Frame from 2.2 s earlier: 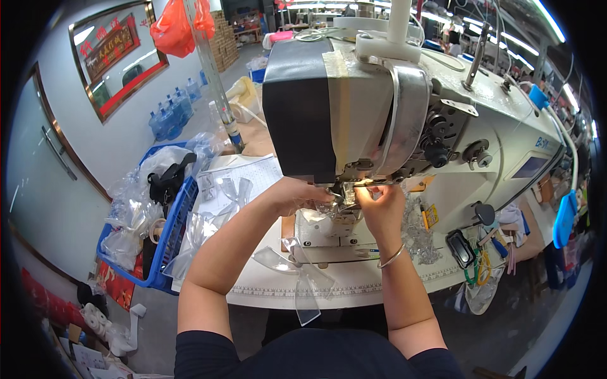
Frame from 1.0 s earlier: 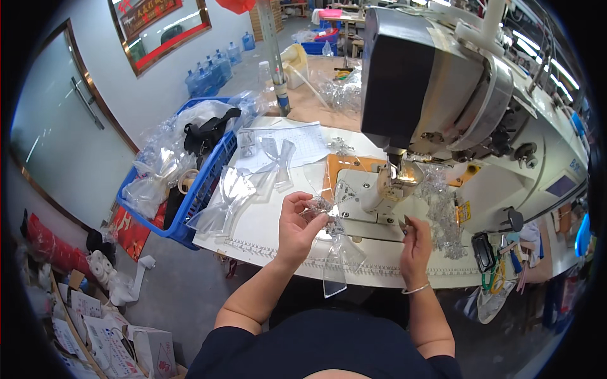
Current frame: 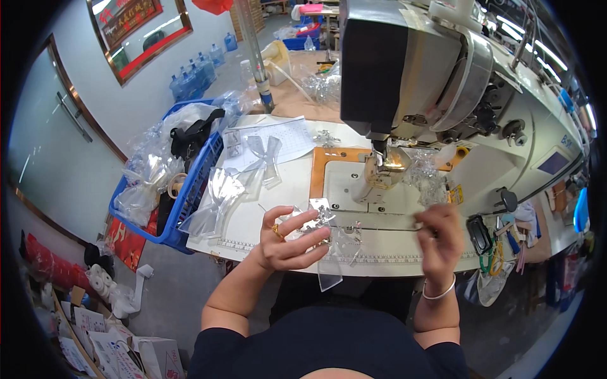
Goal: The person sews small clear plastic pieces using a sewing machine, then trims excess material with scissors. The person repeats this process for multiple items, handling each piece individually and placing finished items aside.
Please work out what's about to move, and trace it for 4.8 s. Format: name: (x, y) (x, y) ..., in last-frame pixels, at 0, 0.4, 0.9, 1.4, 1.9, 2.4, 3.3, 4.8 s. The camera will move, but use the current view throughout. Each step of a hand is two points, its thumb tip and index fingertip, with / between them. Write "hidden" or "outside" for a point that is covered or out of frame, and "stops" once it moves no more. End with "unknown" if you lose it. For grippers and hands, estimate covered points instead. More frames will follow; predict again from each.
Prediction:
small thread snips: (425, 226) (361, 239) (359, 238) (372, 236) (406, 239) stops
clear strap with rhinestone ornament: (323, 217) (333, 227) (334, 228) (339, 227) (330, 217) (333, 220) (336, 218) (333, 211)
left hand: (320, 239)/(324, 246) (327, 247)/(331, 251) (327, 245)/(331, 249) (326, 237)/(333, 240) (325, 219)/(320, 206) (323, 220)/(318, 209) (316, 215)/(332, 209) (328, 214)/(325, 192)
right hand: (411, 231)/(417, 216) (370, 247)/(369, 234) (366, 246)/(367, 233) (375, 240)/(374, 228) (370, 233)/(372, 221) (353, 224)/(353, 216) (355, 246)/(353, 241) (355, 221)/(358, 215)

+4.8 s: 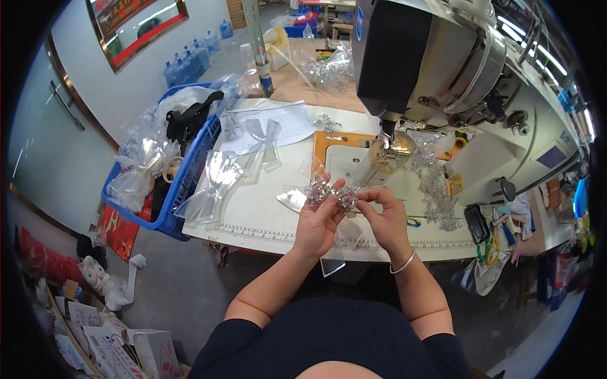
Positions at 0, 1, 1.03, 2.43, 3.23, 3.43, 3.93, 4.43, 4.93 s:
clear strap with rhinestone ornament: (335, 194) (338, 197) (338, 197) (350, 224) (356, 243) (358, 243) (380, 198) (377, 158) (381, 147)
left hand: (331, 197)/(327, 175) (336, 194)/(330, 179) (336, 194)/(331, 179) (345, 243)/(351, 245) (349, 262)/(357, 270) (348, 261)/(356, 270) (368, 227)/(385, 180) (374, 153)/(371, 149) (376, 138)/(376, 131)
right hand: (358, 204)/(360, 199) (359, 204)/(360, 200) (359, 204)/(360, 199) (429, 197)/(432, 192) (368, 252)/(369, 240) (367, 253)/(365, 239) (391, 193)/(398, 183) (394, 158)/(402, 154) (397, 143)/(401, 144)

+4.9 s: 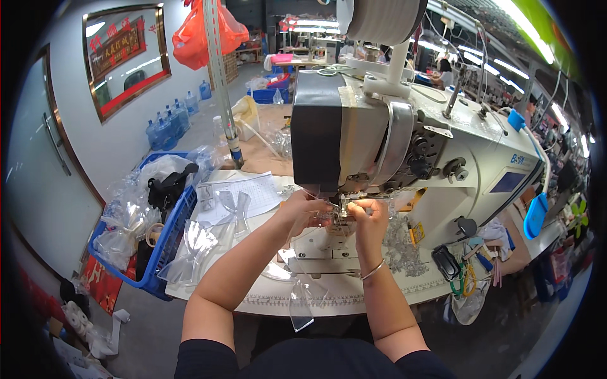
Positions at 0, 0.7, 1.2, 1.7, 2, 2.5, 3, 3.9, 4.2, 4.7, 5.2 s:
small thread snips: (362, 275) (362, 275) (362, 275) (362, 275) (361, 274) (317, 258) (312, 263) (321, 272) (341, 263) (330, 264) (338, 263)
clear strap with rhinestone ornament: (337, 212) (335, 212) (335, 210) (323, 206) (265, 219) (284, 260) (292, 265) (305, 283) (321, 281) (313, 281) (305, 281)
left hand: (330, 206)/(331, 198) (325, 205)/(325, 199) (326, 202)/(323, 195) (312, 196)/(311, 192) (260, 220)/(256, 215) (279, 267)/(279, 255) (287, 273)/(287, 261) (296, 291)/(307, 294) (311, 301)/(313, 289) (309, 280)/(311, 270) (298, 282)/(303, 282)
right hand: (352, 206)/(356, 206) (351, 201)/(351, 203) (352, 198)/(349, 198) (355, 197)/(354, 201) (370, 275)/(368, 269) (318, 264)/(320, 246) (315, 265)/(317, 255) (327, 279)/(332, 265) (330, 270)/(327, 264) (323, 268)/(322, 262) (355, 253)/(337, 246)

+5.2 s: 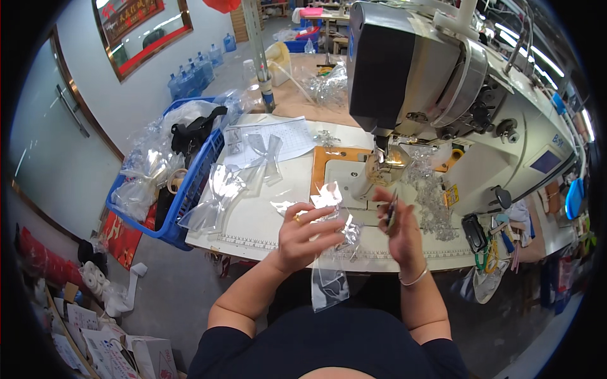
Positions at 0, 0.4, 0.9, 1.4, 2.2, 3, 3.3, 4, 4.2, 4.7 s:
small thread snips: (391, 209) (358, 237) (379, 222) (388, 214) (410, 245) (322, 160) (274, 117) (305, 147) (306, 150) (298, 130)
clear strap with rhinestone ornament: (341, 231) (343, 236) (345, 239) (299, 183) (330, 103) (241, 135) (253, 147) (278, 160) (279, 164) (298, 150)
small rhinestone ornament: (326, 138) (326, 138) (326, 138) (326, 138) (326, 138) (284, 128) (262, 123) (287, 164) (288, 167) (297, 157)
left hand: (332, 232)/(339, 232) (335, 242)/(344, 249) (334, 245)/(346, 249) (299, 190)/(295, 177) (324, 96)/(324, 94) (237, 131)/(240, 121) (246, 141)/(251, 139) (267, 156)/(267, 152) (267, 158)/(268, 152) (278, 140)/(286, 136)
right hand: (397, 205)/(377, 195) (362, 244)/(363, 231) (377, 216)/(358, 220) (376, 212)/(367, 211) (409, 250)/(411, 241) (322, 117)/(329, 109) (270, 130)/(259, 115) (308, 149)/(294, 145) (310, 153)/(297, 149) (304, 135)/(290, 133)

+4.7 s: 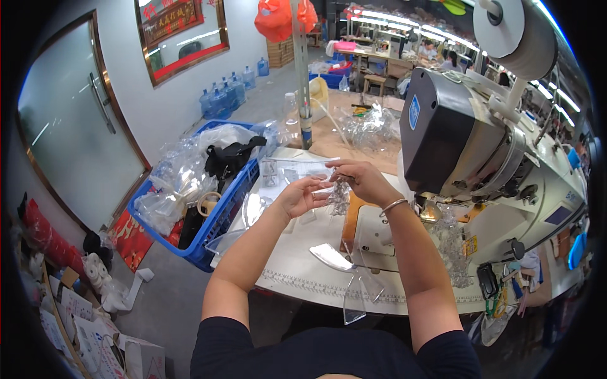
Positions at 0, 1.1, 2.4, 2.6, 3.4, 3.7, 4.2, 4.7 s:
small thread snips: (345, 178) hidden (421, 273) stops
thin clear plastic strip: hidden hidden hidden hidden (363, 276) (366, 279) (349, 265) (356, 261)
left hand: (318, 181)/(325, 177) (355, 274)/(364, 267) (352, 265)/(356, 266) (308, 210)/(309, 208) (355, 274)/(356, 270) (358, 274)/(358, 268) (341, 268)/(344, 261) (346, 262)/(348, 254)
right hand: (346, 181)/(334, 178) (389, 280)/(394, 266) (360, 295)/(369, 281) (361, 302)/(368, 282) (371, 283)/(376, 280) (374, 290)/(379, 287) (414, 274)/(415, 272) (458, 264)/(467, 253)

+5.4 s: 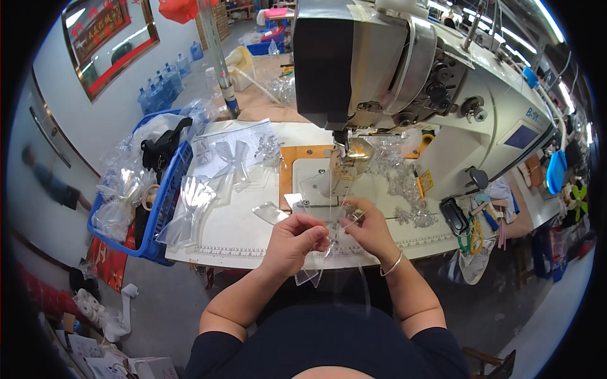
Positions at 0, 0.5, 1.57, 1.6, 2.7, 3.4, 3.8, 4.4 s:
thin clear plastic strip: (331, 230) (334, 223) (324, 222) (324, 223) (326, 225) (328, 234) (333, 232) (341, 249)
clear piece with rhinestone ornament: (352, 216) (342, 209) (323, 216) (323, 216) (326, 229) (324, 235) (327, 236) (339, 244)
left hand: (320, 230)/(319, 225) (319, 227)/(319, 222) (319, 220)/(315, 219) (319, 220)/(315, 219) (320, 224)/(315, 225) (325, 231)/(326, 233) (330, 236)/(328, 242) (341, 256)/(334, 256)
right hand: (340, 223)/(342, 205) (343, 216)/(350, 213) (328, 228)/(330, 220) (328, 228)/(330, 220) (338, 227)/(334, 223) (328, 240)/(333, 234) (342, 221)/(361, 199) (344, 233)/(347, 227)

